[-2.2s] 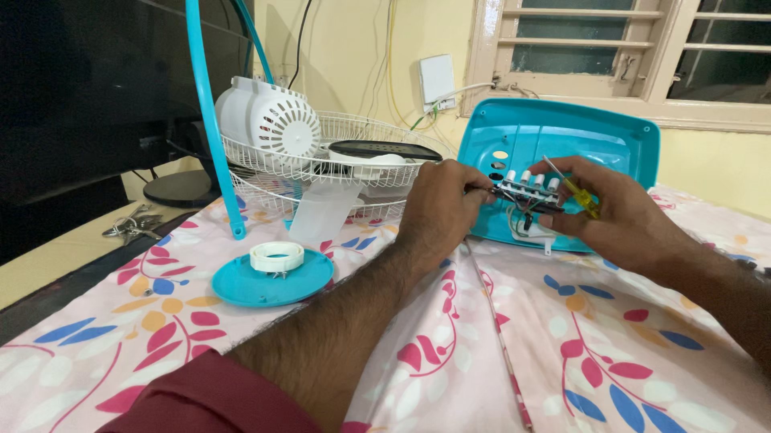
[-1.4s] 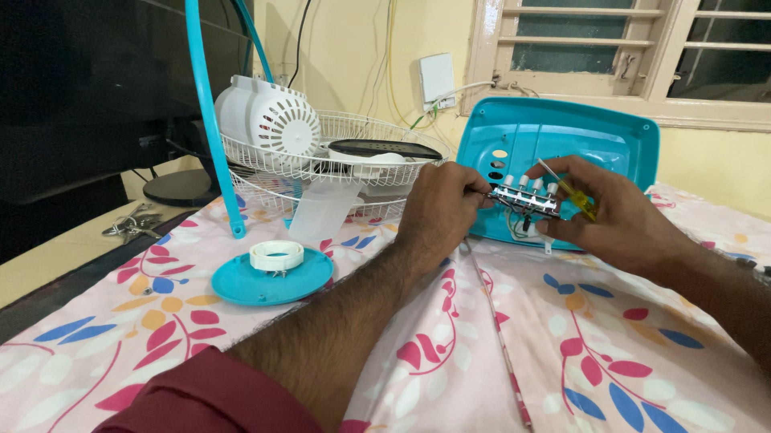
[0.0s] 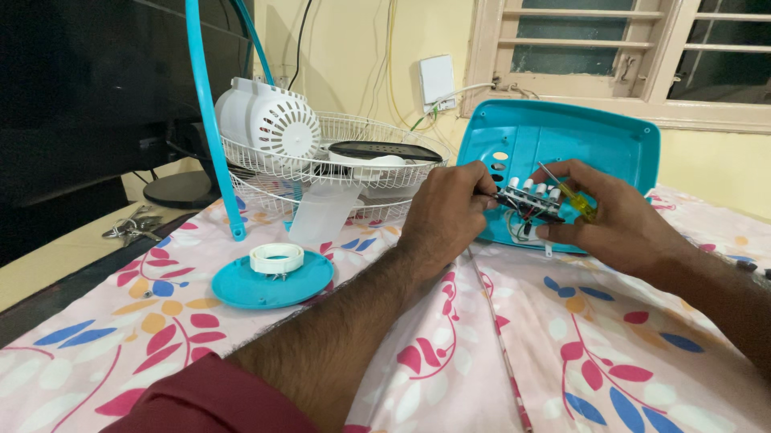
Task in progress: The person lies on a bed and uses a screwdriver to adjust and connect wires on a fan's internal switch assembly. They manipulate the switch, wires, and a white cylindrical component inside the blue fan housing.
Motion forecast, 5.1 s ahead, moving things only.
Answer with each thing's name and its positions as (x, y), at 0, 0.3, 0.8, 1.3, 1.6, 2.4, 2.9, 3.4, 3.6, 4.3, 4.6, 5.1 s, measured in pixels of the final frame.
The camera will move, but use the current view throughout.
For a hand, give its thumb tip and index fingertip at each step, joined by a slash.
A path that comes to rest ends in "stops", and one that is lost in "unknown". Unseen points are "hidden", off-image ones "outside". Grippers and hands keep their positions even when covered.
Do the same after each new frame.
yellow-handled screwdriver: (570, 194) (570, 193) (567, 196) (564, 196) (562, 197) (570, 193) (572, 190) (576, 178) (579, 178) (588, 171) (585, 172) (568, 187)
black switch assembly with white buttons: (529, 198) (530, 198) (529, 199) (525, 198) (522, 199) (524, 199) (526, 202) (517, 190) (517, 193) (516, 188) (512, 190) (507, 192)
left hand: (486, 198)/(488, 195) (487, 198)/(489, 195) (484, 198)/(489, 197) (481, 193)/(486, 192) (483, 194)/(484, 194) (485, 201)/(485, 199) (482, 204)/(486, 205) (474, 195)/(477, 191) (472, 195)/(477, 195) (479, 204)/(478, 197) (484, 211)/(474, 198) (489, 200)/(505, 186)
right hand: (533, 234)/(535, 182) (534, 234)/(538, 182) (537, 242)/(531, 185) (527, 236)/(529, 185) (528, 237)/(537, 180) (534, 235)/(543, 190) (535, 235)/(541, 196) (538, 222)/(551, 176) (537, 229)/(547, 189) (547, 211)/(551, 175) (538, 215)/(542, 188) (532, 224)/(527, 189)

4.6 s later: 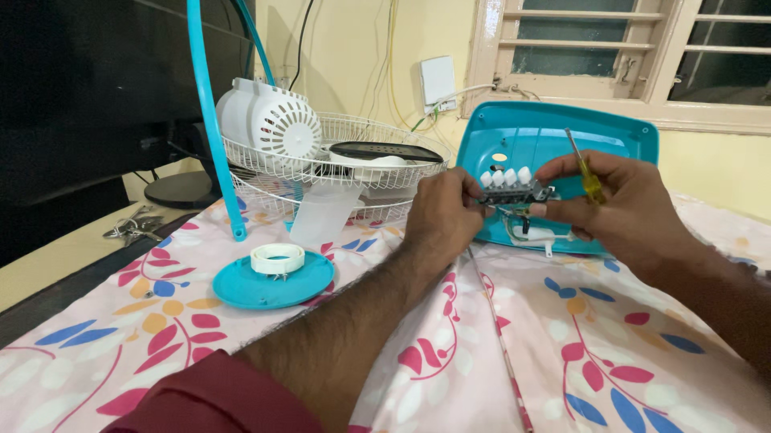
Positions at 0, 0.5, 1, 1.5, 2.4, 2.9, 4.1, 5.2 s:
yellow-handled screwdriver: (587, 172) (570, 188) (579, 178) (594, 170) (589, 180) (586, 181) (571, 184) (570, 193)
left hand: (485, 212)/(475, 199) (490, 200)/(506, 187) (529, 192)/(526, 188) (505, 226)/(520, 178) (485, 218)/(502, 173) (474, 212)/(493, 182) (475, 208)/(493, 169) (479, 209)/(495, 180)
right hand: (539, 215)/(543, 189) (533, 225)/(528, 190) (524, 216)/(546, 147) (545, 211)/(542, 193) (540, 219)/(541, 185) (539, 222)/(543, 192) (533, 225)/(537, 192) (522, 238)/(528, 188)

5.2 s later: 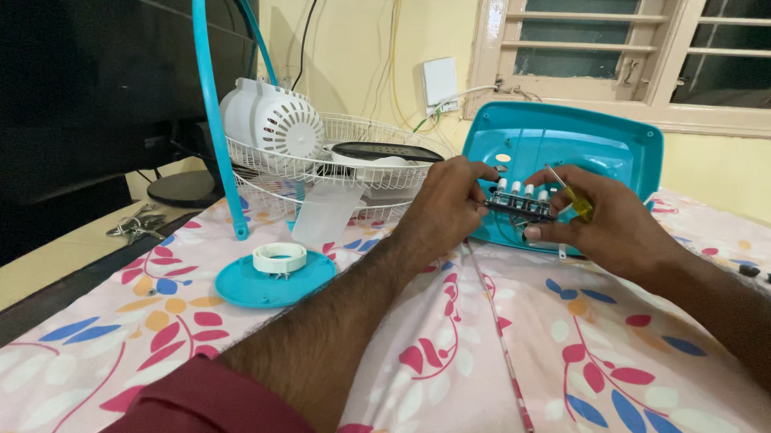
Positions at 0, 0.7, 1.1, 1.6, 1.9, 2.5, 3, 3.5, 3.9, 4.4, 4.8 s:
yellow-handled screwdriver: (571, 194) (563, 198) (567, 190) (573, 191) (581, 182) (583, 179) (584, 181) (590, 178) stops
black switch assembly with white buttons: (520, 202) (519, 203) (516, 203) (521, 207) (523, 200) (523, 196) (520, 191) (515, 189) stops
left hand: (480, 210)/(495, 181) (478, 210)/(504, 176) (476, 215)/(513, 184) (478, 222)/(516, 190) (485, 218)/(503, 181) (476, 210)/(507, 179) (468, 205)/(498, 167) (467, 203)/(486, 164) (483, 201)/(481, 189) (503, 200)/(489, 194) (499, 207)/(487, 188)
right hand: (523, 239)/(529, 189) (523, 240)/(529, 177) (528, 237)/(545, 183) (533, 241)/(551, 186) (543, 232)/(564, 202) (543, 230)/(566, 203) (541, 227)/(566, 212) (544, 217)/(555, 207) (550, 213)/(563, 206) stops

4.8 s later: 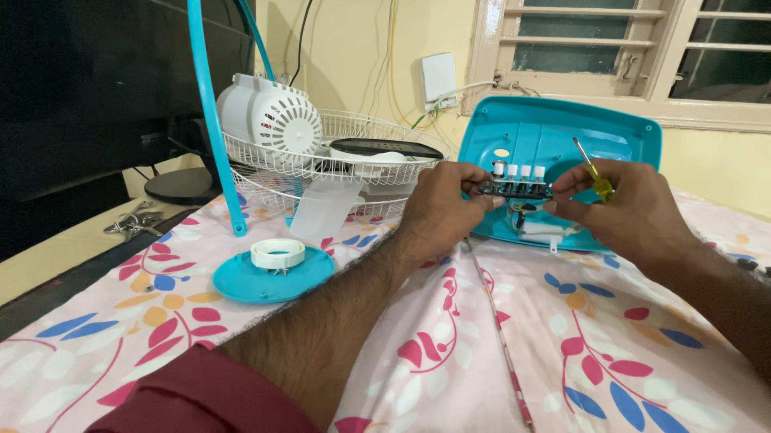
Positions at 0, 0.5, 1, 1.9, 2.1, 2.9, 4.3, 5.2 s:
yellow-handled screwdriver: (594, 173) (631, 159) (627, 165) (574, 211) (587, 199) (611, 177) (612, 174) (574, 208)
black switch assembly with white buttons: (516, 185) (501, 179) (500, 175) (512, 172) (503, 165) (501, 155) (523, 178) (525, 182)
white cylindrical capacitor: (542, 229) (542, 229) (542, 229) (544, 228) (553, 215) (562, 202) (546, 224) (546, 224)
knotted white power cord: (572, 230) (572, 230) (570, 225) (566, 252) (568, 240) (564, 236) (571, 249) (569, 253)
left hand: (500, 204)/(488, 186) (483, 191)/(477, 186) (478, 184)/(486, 194) (488, 183)/(496, 188) (482, 179)/(492, 191) (480, 177)/(493, 191) (495, 189)/(504, 202) (495, 192)/(502, 206)
right hand: (552, 214)/(560, 203) (580, 194)/(591, 175) (572, 197)/(580, 190) (540, 240)/(554, 224) (565, 216)/(570, 212) (572, 211)/(588, 185) (571, 207)/(576, 189) (554, 247)/(573, 213)

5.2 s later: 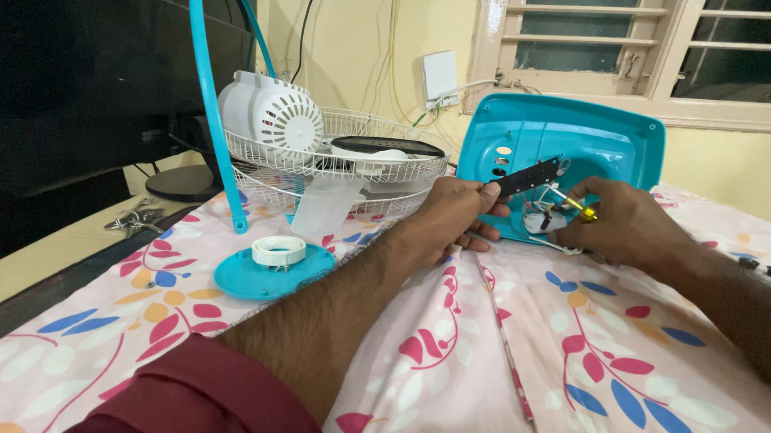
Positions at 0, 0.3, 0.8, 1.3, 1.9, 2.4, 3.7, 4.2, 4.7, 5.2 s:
yellow-handled screwdriver: (575, 204) (601, 180) (618, 175) (611, 168) (579, 178) (612, 169) (611, 142) (640, 133) (636, 142) (630, 141)
white cylindrical capacitor: (541, 218) (542, 211) (546, 204) (550, 184) (538, 188) (540, 195) (539, 170) (559, 163) (557, 174) (554, 176)
left hand: (496, 188)/(503, 202) (495, 184)/(504, 203) (495, 183)/(503, 202) (493, 180)/(503, 197) (488, 183)/(498, 199) (486, 186)/(493, 200) (488, 182)/(489, 199) (487, 177)/(471, 201) (487, 179)/(468, 209) (488, 180)/(474, 211)
right hand: (554, 243)/(574, 210) (562, 217)/(570, 202) (572, 215)/(574, 192) (563, 197)/(574, 188) (557, 210)/(560, 204) (555, 198)/(560, 186) (555, 161)/(557, 151) (581, 163)/(589, 152) (575, 172)/(583, 161) (571, 171)/(580, 154)

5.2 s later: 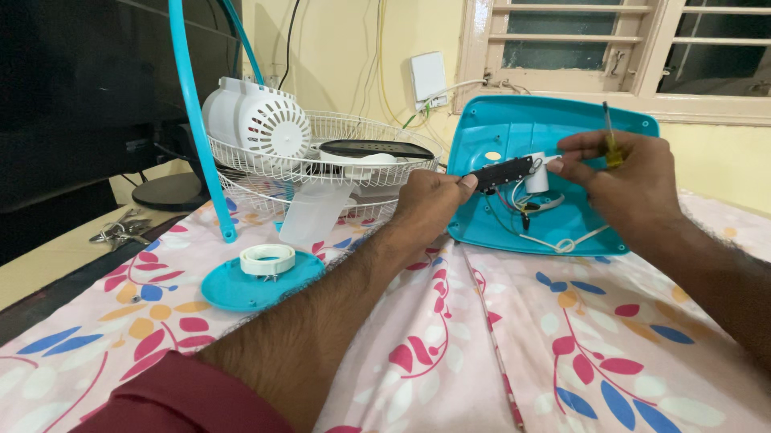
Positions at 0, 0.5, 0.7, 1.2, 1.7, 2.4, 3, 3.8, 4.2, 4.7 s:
yellow-handled screwdriver: (611, 138) (602, 141) (600, 142) (601, 142) (626, 134) (598, 142) (598, 145) (581, 162) (579, 164) (587, 157)
white cylindrical capacitor: (536, 174) (534, 174) (534, 175) (523, 188) (523, 201) stops
left hand: (474, 180)/(462, 211) (474, 180)/(465, 209) (474, 181)/(468, 207) (476, 178)/(477, 185) (480, 173)/(472, 187) (487, 175)/(471, 175) (484, 190)/(473, 180) (476, 207)/(488, 156) (473, 207)/(488, 163) (474, 207)/(469, 139)
right hand: (555, 169)/(563, 152) (552, 170)/(557, 155) (551, 170)/(556, 157) (552, 176)/(553, 166) (567, 157)/(568, 148) (543, 182)/(543, 166) (544, 188)/(546, 177) (530, 211)/(532, 169) (530, 211)/(531, 173) (532, 202)/(528, 167)

